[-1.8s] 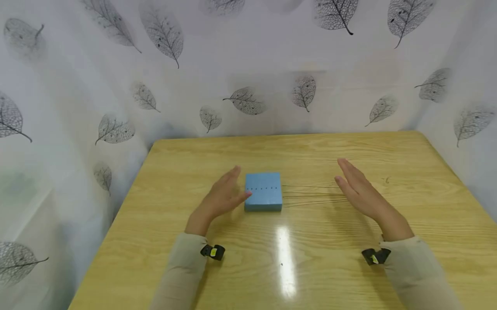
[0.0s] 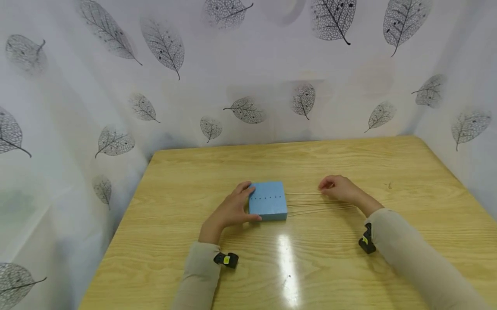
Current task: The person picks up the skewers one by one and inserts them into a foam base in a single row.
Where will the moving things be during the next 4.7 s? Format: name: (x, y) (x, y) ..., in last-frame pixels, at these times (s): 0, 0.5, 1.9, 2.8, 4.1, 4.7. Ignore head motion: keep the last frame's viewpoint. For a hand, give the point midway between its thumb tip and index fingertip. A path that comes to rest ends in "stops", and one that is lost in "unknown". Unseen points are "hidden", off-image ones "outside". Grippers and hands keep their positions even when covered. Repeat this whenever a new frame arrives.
thin wooden skewer: (318, 193) (317, 193) (316, 169) (277, 151) (251, 172) (249, 180)
right hand: (320, 190) (321, 191) (316, 171) (276, 163) (249, 179) (248, 188)

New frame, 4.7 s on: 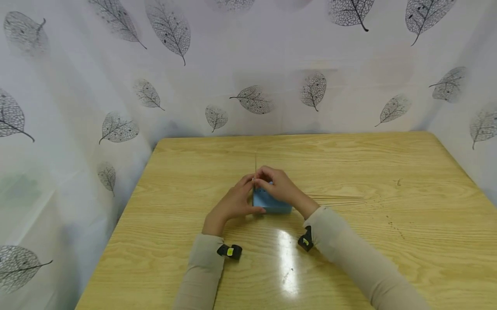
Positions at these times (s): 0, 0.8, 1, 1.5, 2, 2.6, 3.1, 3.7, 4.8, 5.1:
thin wooden skewer: (326, 195) (326, 195) (326, 195) (326, 195) (326, 195) (326, 195) (326, 195) (329, 196) (331, 182) (329, 179)
right hand: (254, 182) (255, 182) (262, 177) (295, 174) (316, 176) (329, 183) (329, 188) (328, 192) (330, 182) (330, 178)

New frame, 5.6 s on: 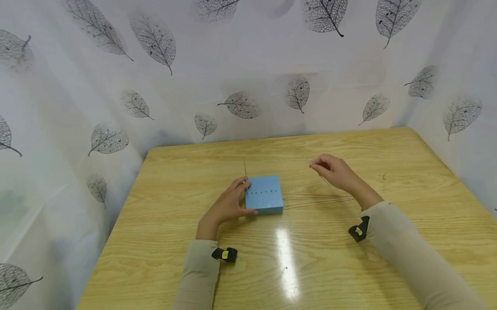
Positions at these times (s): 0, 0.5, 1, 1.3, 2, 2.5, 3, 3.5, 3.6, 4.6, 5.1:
thin wooden skewer: (312, 167) (310, 156) (294, 158) (285, 156) (261, 162) (254, 162) (251, 167) (248, 173) stops
right hand: (312, 168) (308, 161) (293, 159) (283, 159) (260, 166) (252, 167) (249, 172) (248, 179) (248, 180) (251, 181) (270, 178)

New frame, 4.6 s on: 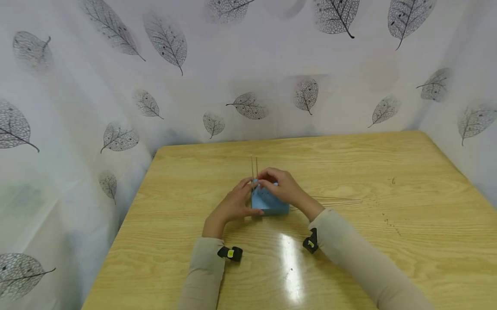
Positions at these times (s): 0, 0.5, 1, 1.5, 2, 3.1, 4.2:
right hand: (258, 181) (278, 179) (299, 178) (315, 180) (324, 187) (321, 196) (321, 187)

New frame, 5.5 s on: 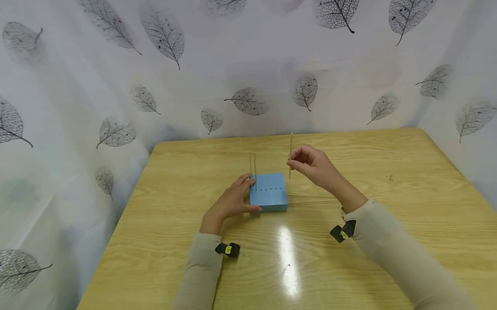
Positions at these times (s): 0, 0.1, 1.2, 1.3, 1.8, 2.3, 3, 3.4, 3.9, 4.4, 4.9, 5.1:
thin wooden skewer: (290, 156) (285, 155) (263, 163) (263, 163) (260, 165) (261, 171) stops
right hand: (289, 163) (283, 163) (261, 168) (261, 168) (259, 170) (259, 177) (261, 176) (275, 174) (299, 176) (315, 179) (320, 183) (322, 186)

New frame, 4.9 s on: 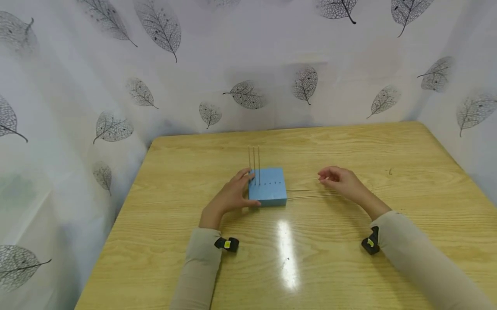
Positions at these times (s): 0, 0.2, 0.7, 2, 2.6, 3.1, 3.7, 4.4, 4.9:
thin wooden skewer: (319, 190) (319, 190) (318, 191) (314, 170) (294, 157) (276, 157) (266, 158) (261, 164) (263, 164)
right hand: (320, 178) (322, 181) (322, 187) (315, 170) (295, 159) (276, 160) (267, 162) (263, 173) (265, 175)

